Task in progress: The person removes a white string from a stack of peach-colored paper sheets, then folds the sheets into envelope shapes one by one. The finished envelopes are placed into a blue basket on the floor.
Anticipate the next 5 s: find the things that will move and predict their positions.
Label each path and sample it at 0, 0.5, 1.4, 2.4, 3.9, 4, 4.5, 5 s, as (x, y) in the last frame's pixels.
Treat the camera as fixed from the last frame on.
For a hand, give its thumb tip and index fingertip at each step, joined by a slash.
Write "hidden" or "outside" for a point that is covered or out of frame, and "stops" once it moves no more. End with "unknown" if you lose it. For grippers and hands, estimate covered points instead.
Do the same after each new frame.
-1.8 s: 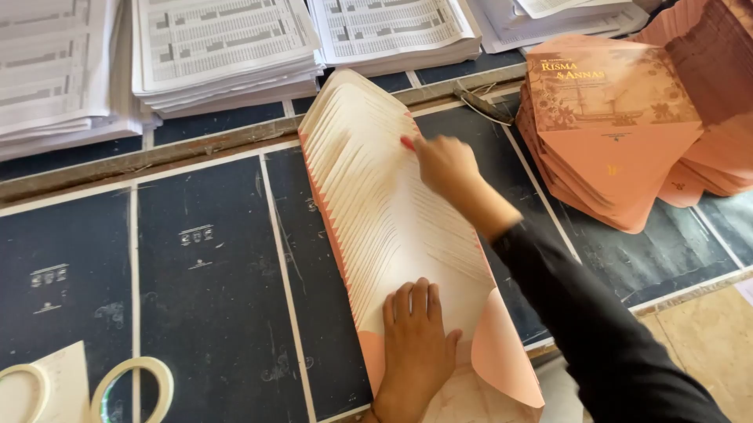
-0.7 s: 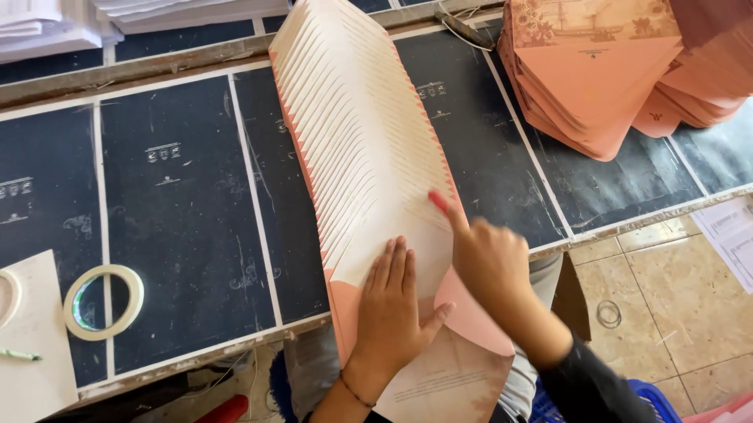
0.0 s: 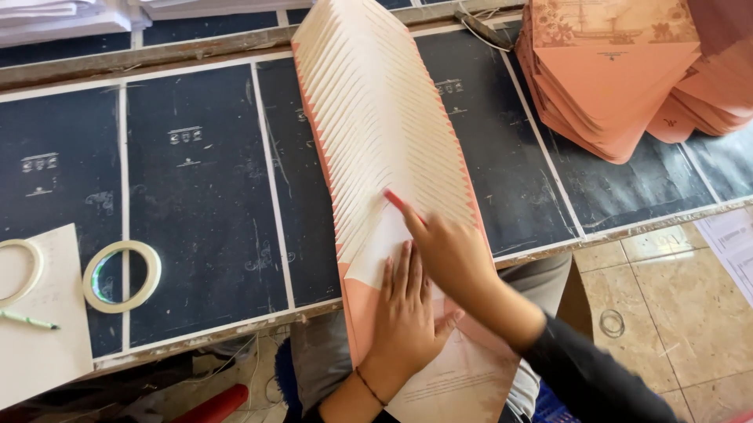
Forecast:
red stick tool: (397, 202) (374, 228) (362, 259) (449, 212) hidden hidden (533, 138) (533, 138)
small metal blade tool: (485, 31) (485, 31) (485, 31) (485, 31) (455, 43) (462, 59) (471, 264) (448, 234)
left hand: (463, 309)/(425, 254) (471, 325)/(432, 272) (448, 300)/(440, 264) (431, 302)/(410, 231) (433, 310)/(408, 234) (433, 305)/(409, 230) (453, 308)/(409, 230) (413, 262)/(413, 222)
right hand: (427, 236)/(394, 193) (419, 250)/(388, 228) (407, 286)/(376, 260) (471, 252)/(459, 222) (478, 56)/(468, 32) (473, 65)/(474, 38) (480, 286)/(472, 254) (448, 248)/(455, 224)

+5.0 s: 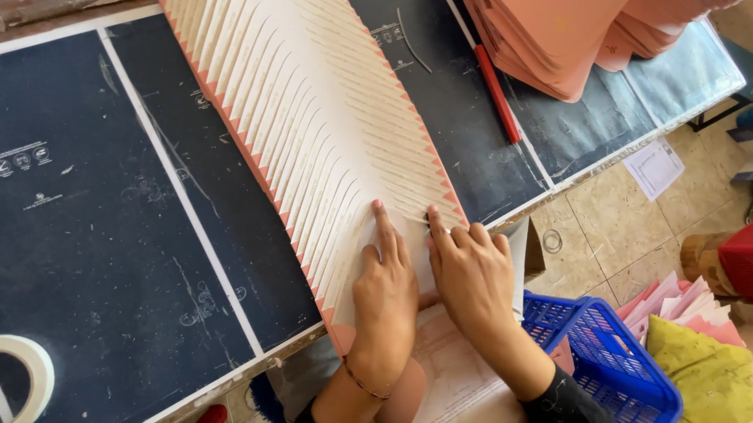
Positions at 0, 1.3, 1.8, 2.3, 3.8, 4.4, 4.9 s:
bunch of white paper strips: hidden (405, 227) (394, 217) (524, 89) outside (274, 2) outside
left hand: (392, 258)/(384, 214) (443, 296)/(386, 209) (427, 291)/(385, 230) (376, 232)/(382, 219) (384, 259)/(355, 127) (346, 219)/(356, 125) (338, 219)/(357, 127)
right hand: (431, 237)/(433, 208) (427, 240)/(417, 213) (418, 223)/(408, 202) (551, 109)/(551, 80) outside (298, 4)/(299, 2) outside

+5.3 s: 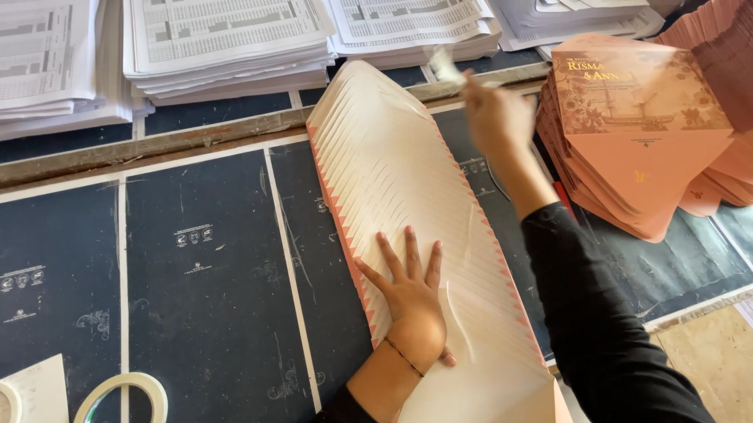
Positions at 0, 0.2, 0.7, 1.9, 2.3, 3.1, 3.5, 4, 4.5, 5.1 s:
bunch of white paper strips: (449, 68) (396, 118) (397, 74) (312, 152) (314, 68) (335, 168) (461, 111) (362, 256) (444, 171) (371, 249)
left hand: (449, 374)/(442, 243) (449, 370)/(441, 243) (448, 371)/(441, 242) (451, 370)/(442, 242) (453, 372)/(441, 242) (416, 318)/(444, 249) (458, 313)/(441, 267) (467, 358)/(476, 363) (460, 377)/(467, 358) (477, 394)/(465, 369)
right hand: (470, 88)/(463, 103) (417, 124)/(417, 129) (425, 86)/(416, 95) (333, 146)/(326, 136) (348, 69)/(340, 73) (363, 166)/(349, 157) (487, 122)/(469, 96) (384, 257)/(367, 237) (471, 181)/(454, 175) (394, 253)/(377, 227)

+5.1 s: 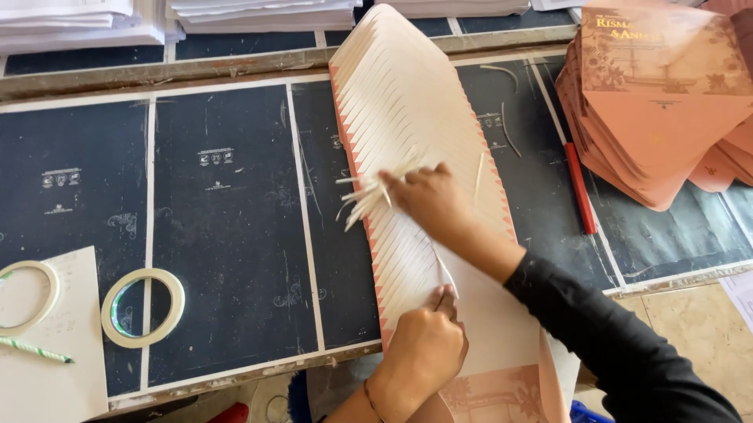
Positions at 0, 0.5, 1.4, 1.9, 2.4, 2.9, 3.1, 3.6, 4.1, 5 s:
bunch of white paper strips: (376, 190) (410, 194) (388, 157) (397, 175) (400, 184) (425, 176) (427, 263) (387, 250) (432, 312) (401, 276)
left hand: (461, 328)/(453, 307) (452, 312)/(457, 301) (476, 321)/(461, 306) (475, 322)/(460, 304) (475, 321)/(460, 308) (450, 329)/(451, 300) (452, 350)/(455, 321) (459, 369)/(460, 336) (449, 370)/(451, 330) (453, 364)/(458, 332)
right hand: (398, 195)/(384, 170) (426, 197)/(406, 179) (404, 162)/(383, 145) (415, 177)/(396, 159) (415, 187)/(394, 169) (444, 191)/(417, 166) (465, 264)/(420, 249) (411, 259)/(388, 234) (449, 319)/(423, 296) (423, 276)/(395, 255)

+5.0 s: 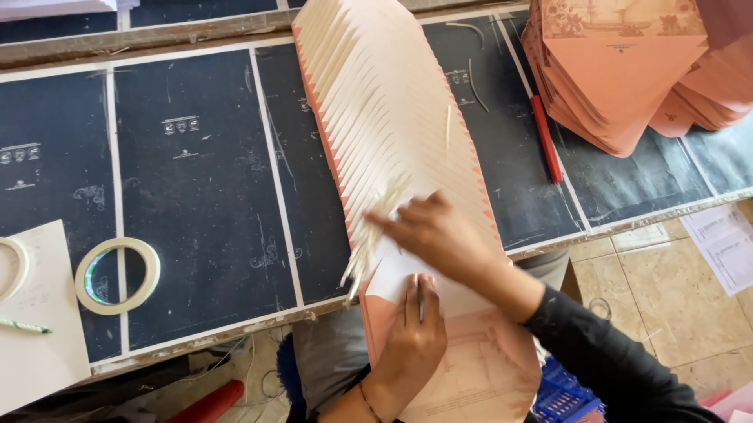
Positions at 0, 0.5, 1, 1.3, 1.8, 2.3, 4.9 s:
bunch of white paper strips: (373, 231) (389, 244) (372, 261) (369, 257) (675, 153) (590, 310) hidden
left hand: (426, 311)/(431, 282) (424, 311)/(427, 282) (426, 314)/(431, 292) (421, 310)/(427, 283) (488, 327)/(435, 279) (495, 340)/(437, 285) (464, 308)/(440, 311)
right hand: (395, 231)/(366, 211) (410, 244)/(382, 229) (402, 260)/(364, 250) (386, 255)/(359, 243) (663, 174)/(639, 197) (586, 289)/(594, 296) (468, 178)/(448, 160)

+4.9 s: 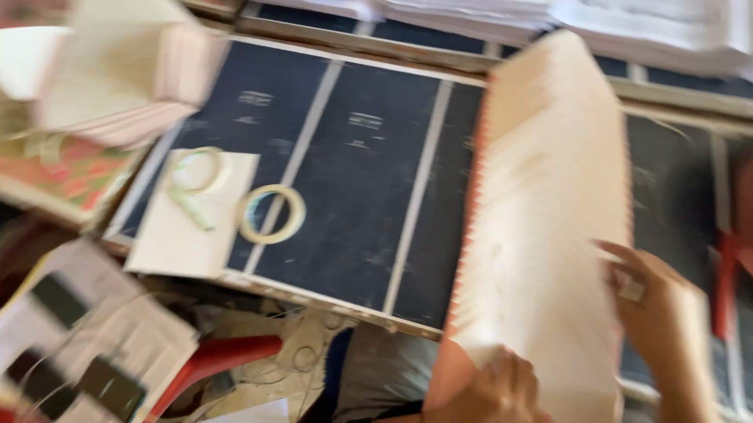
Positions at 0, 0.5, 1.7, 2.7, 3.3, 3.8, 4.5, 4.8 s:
fanned stack of peach envelope sheets: (544, 241) (544, 241) (544, 241) (543, 231) (548, 241) (570, 235) (749, 309) (666, 338)
small metal blade tool: hidden (513, 256) (701, 249) stops
left hand: (549, 403)/(518, 390) (557, 400)/(522, 357) (519, 332)/(534, 316) (540, 346)/(537, 328) (526, 342)/(537, 320) (554, 375)/(554, 295) (493, 312)/(587, 309) (489, 323)/(586, 333)
right hand: (611, 276)/(597, 248) (510, 257)/(521, 266) (543, 108)/(559, 78) (665, 65)/(641, 68) (657, 180)/(626, 151) (643, 197)/(678, 136) outside outside

